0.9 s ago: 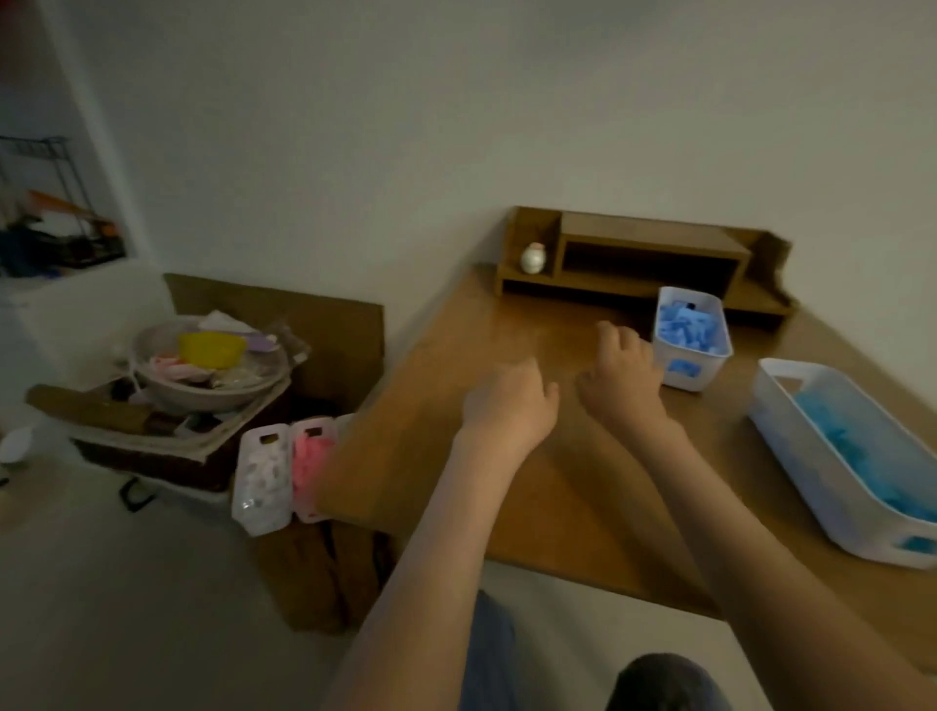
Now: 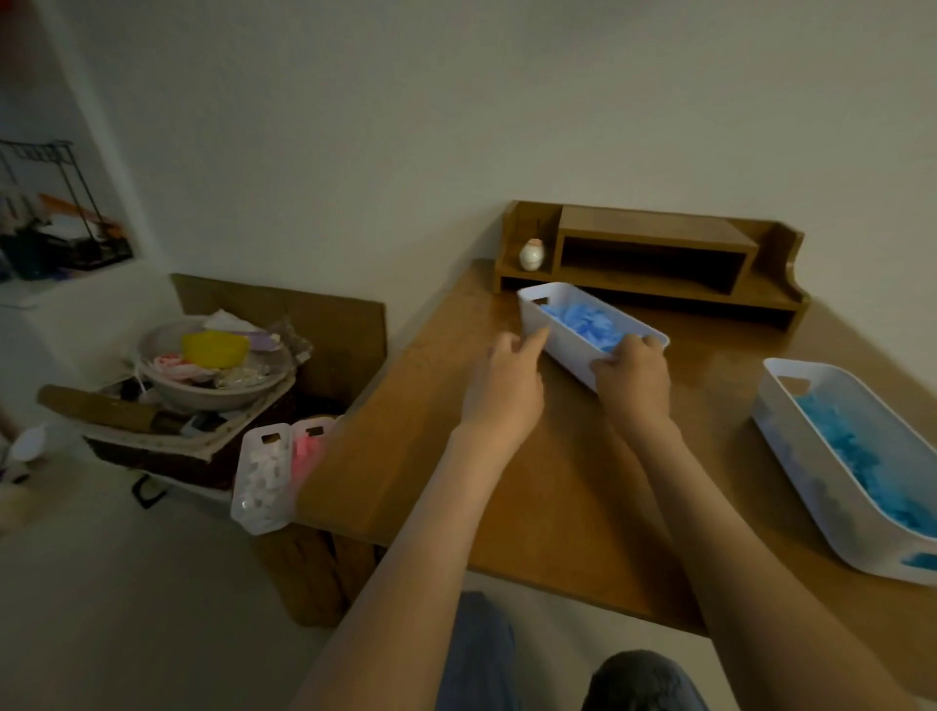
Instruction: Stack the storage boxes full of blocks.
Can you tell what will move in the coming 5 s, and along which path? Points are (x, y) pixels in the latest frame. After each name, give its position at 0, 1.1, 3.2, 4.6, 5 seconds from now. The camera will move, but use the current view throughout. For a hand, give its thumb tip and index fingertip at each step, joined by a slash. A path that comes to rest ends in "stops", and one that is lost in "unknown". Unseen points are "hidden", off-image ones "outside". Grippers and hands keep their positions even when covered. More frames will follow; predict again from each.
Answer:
small white box of blue blocks: (590, 333) (53, 516) (290, 429) stops
white box of turquoise blocks: (857, 463) hidden hidden (875, 471) (611, 401)
left hand: (534, 363)/(543, 315) (159, 489)/(169, 453) (200, 519)/(191, 509) (713, 434)/(713, 402) (576, 392)/(580, 376)
right hand: (602, 355)/(610, 350) (184, 472)/(178, 457) (221, 494)/(223, 464) (775, 430)/(797, 396) (579, 395)/(572, 380)

